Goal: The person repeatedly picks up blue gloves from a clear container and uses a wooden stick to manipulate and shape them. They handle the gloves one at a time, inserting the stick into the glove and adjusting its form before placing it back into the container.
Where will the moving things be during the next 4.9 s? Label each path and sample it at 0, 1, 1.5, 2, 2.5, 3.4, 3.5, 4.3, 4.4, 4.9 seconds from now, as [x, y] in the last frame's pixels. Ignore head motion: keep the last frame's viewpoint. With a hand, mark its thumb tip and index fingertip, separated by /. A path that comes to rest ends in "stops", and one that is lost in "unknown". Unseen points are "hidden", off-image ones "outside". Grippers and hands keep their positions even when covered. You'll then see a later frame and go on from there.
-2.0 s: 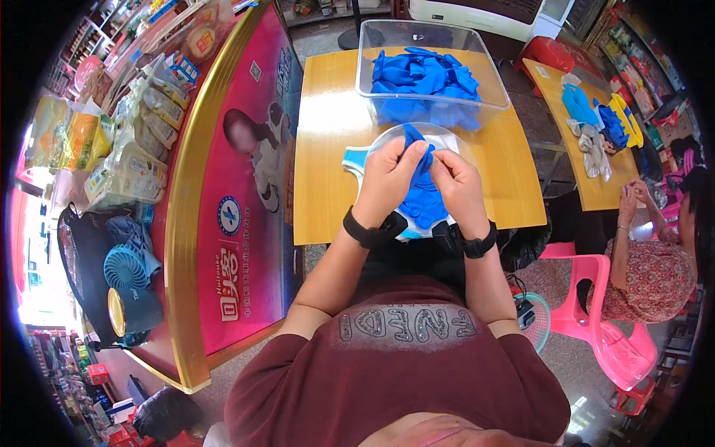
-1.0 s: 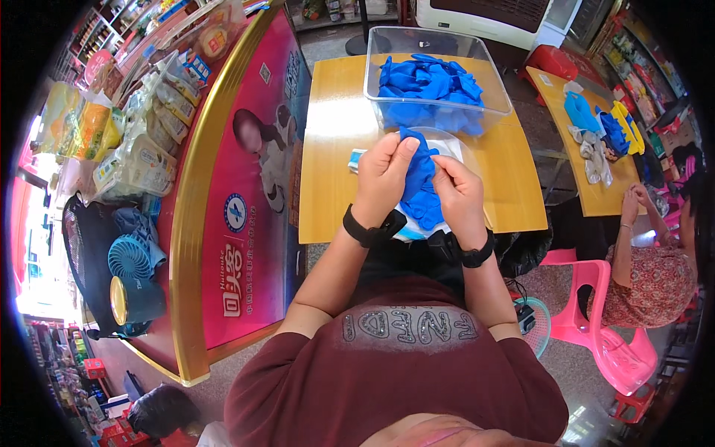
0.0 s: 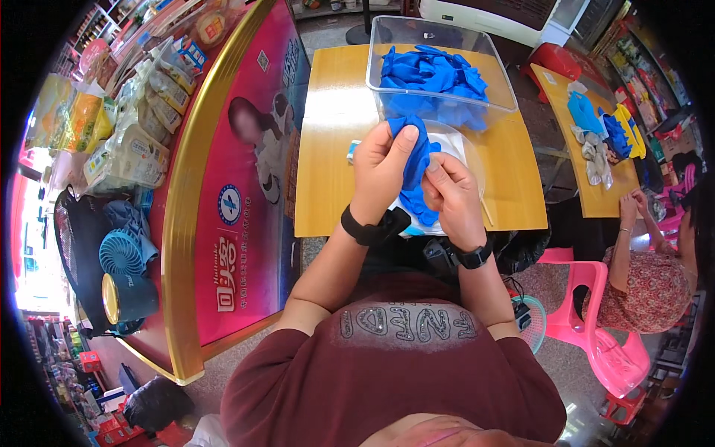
wooden stick: [426, 158] [431, 167] [474, 129] [515, 79] [413, 157] [443, 126] [448, 123] [491, 137] [486, 148] [466, 129]
blue fabric glove piece: [412, 149] [413, 148] [443, 158] hidden hidden hidden hidden hidden hidden hidden
blue fabric glove piece: hidden hidden hidden [420, 159] [415, 159] [426, 135] [425, 134] [439, 142] [440, 141] [436, 154]
left hand: [410, 129]/[418, 130] [404, 132]/[415, 135] [443, 160]/[435, 167] [408, 129]/[407, 135] [399, 121]/[400, 126] [426, 139]/[433, 144] [420, 135]/[428, 141] [423, 141]/[418, 126] [422, 140]/[417, 125] [441, 129]/[436, 112]
right hand: [433, 160]/[420, 172] [439, 160]/[431, 174] [463, 146]/[456, 149] [498, 93]/[499, 84] [428, 169]/[433, 167] [437, 148]/[436, 151] [440, 144]/[439, 147] [462, 149]/[469, 141] [456, 155]/[467, 146] [435, 147]/[447, 138]

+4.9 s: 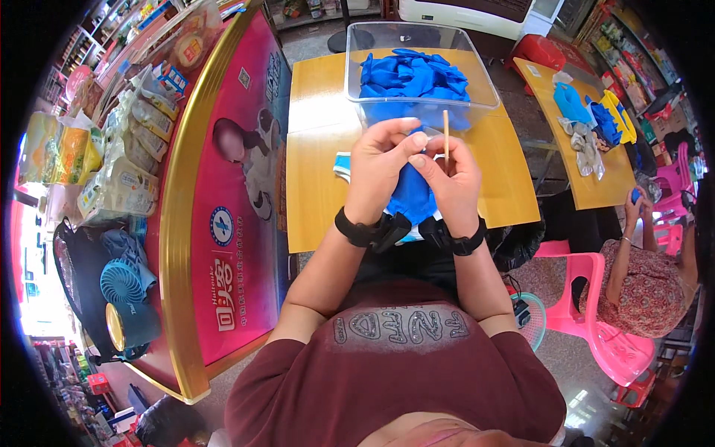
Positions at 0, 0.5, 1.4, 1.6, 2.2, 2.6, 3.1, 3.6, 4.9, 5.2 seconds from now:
wooden stick: [446, 136] [443, 138] [448, 142] [439, 146] [437, 142] [458, 142] [436, 156] [462, 134] hidden hidden
blue fabric glove piece: [414, 168] [410, 155] [416, 158] [413, 156] [412, 158] [417, 159] [401, 147] [418, 168] [403, 137] [408, 135]
left hand: [420, 139]/[414, 121] [414, 149]/[408, 126] [415, 155]/[407, 145] [410, 152]/[401, 144] [400, 142]/[404, 132] [420, 162]/[415, 141] [389, 144]/[387, 129] [409, 156]/[430, 141] [403, 141]/[406, 145] [409, 145]/[411, 150]
right hand: [415, 158]/[427, 147] [412, 162]/[425, 157] [429, 154]/[432, 152] [424, 157]/[427, 158] [419, 158]/[420, 149] [426, 160]/[426, 153] [408, 169]/[406, 168] [442, 149]/[435, 153] [423, 155]/[416, 170] [429, 154]/[423, 170]

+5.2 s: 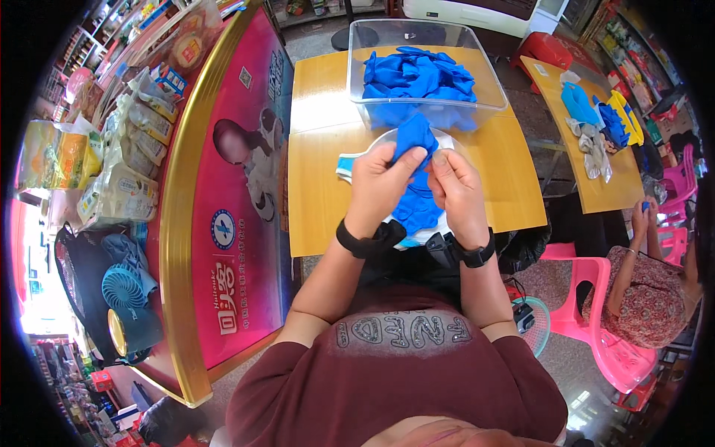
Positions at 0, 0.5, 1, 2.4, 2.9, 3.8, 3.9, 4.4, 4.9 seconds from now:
blue fabric glove piece: [414, 140] [418, 144] [400, 153] [402, 144] [412, 147] [401, 153] [402, 153] [402, 151] [406, 148]
left hand: [415, 149]/[417, 154] [414, 147]/[420, 156] [377, 134]/[397, 143] [395, 135]/[400, 125] [412, 145]/[415, 155] [390, 139]/[407, 141] [391, 139]/[408, 141] [392, 144]/[409, 148] [396, 143]/[410, 153]
right hand: [436, 158]/[429, 175] [435, 159]/[424, 175] [420, 163]/[411, 180] [416, 169]/[413, 178] [434, 162]/[429, 165] [421, 166]/[414, 186] [419, 168]/[414, 187] [421, 171]/[410, 191] [428, 168]/[419, 185]

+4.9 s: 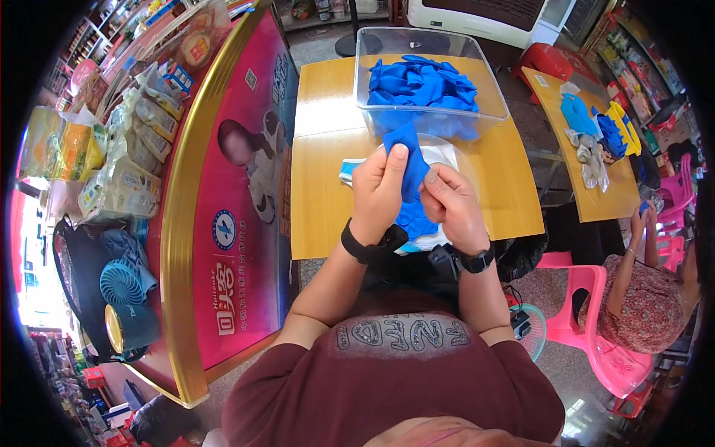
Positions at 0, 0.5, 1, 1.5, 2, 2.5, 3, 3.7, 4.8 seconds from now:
wooden stick: hidden hidden hidden hidden [424, 166] [473, 78] [412, 171] [465, 136] [469, 155]
blue fabric glove piece: [409, 155] [420, 162] [414, 158] [415, 158] [396, 140] [439, 87] hidden hidden hidden
blue fabric glove piece: hidden hidden hidden hidden hidden [416, 176] [406, 177] [420, 160] [427, 157]
left hand: [400, 149]/[413, 160] [421, 165]/[428, 164] [409, 153]/[420, 161] [418, 164]/[424, 165] [392, 144]/[398, 144] [393, 135]/[384, 120] [382, 131]/[383, 122] [425, 161]/[423, 144] [416, 156]/[406, 136]
right hand: [430, 174]/[421, 191] [430, 181]/[426, 178] [436, 172]/[425, 190] [429, 178]/[425, 177] [433, 178]/[431, 184] [453, 95]/[446, 105] [424, 188]/[431, 180] [445, 156]/[447, 148] [432, 168]/[450, 160]

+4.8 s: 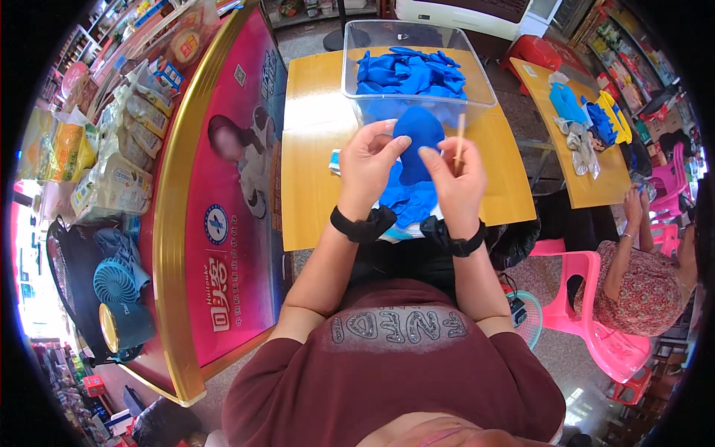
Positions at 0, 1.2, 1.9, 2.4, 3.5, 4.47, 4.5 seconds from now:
wooden stick: [459, 141] [443, 135] [444, 134] [439, 136] [456, 153] hidden hidden
blue fabric glove piece: [417, 141] [415, 161] [414, 159] [410, 163] [417, 158] [401, 151] [398, 146]
left hand: [406, 143]/[396, 124] [412, 147]/[407, 134] [407, 159]/[407, 144] [400, 150]/[403, 128] [401, 144]/[399, 133] [397, 153]/[398, 132] [392, 149]/[391, 126]
right hand: [422, 154]/[440, 146] [415, 156]/[424, 159] [422, 153]/[421, 159] [425, 150]/[427, 154] [431, 153]/[430, 154] [418, 159]/[418, 156] [416, 160]/[415, 158]

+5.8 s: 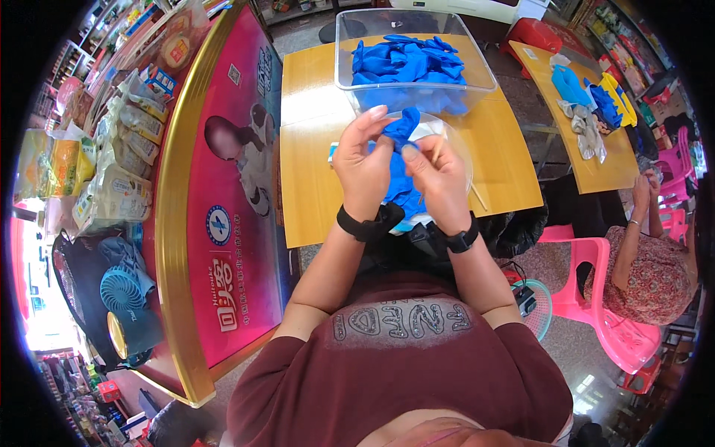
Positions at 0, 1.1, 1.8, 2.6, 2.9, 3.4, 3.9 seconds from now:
blue fabric glove piece: [400, 133] [403, 134] [388, 120] [414, 127] [414, 133] [404, 142] [401, 140]
left hand: [392, 137]/[383, 112] [403, 130]/[406, 135] [376, 113]/[387, 126] [410, 133]/[409, 141] [425, 133]/[422, 144] [401, 138]/[416, 141] [396, 130]/[406, 135]
right hand: [412, 149]/[413, 153] [438, 133]/[429, 144] [422, 148]/[411, 154] [433, 139]/[423, 146] [426, 148]/[425, 155] [423, 159]/[414, 169] [420, 154]/[412, 170]

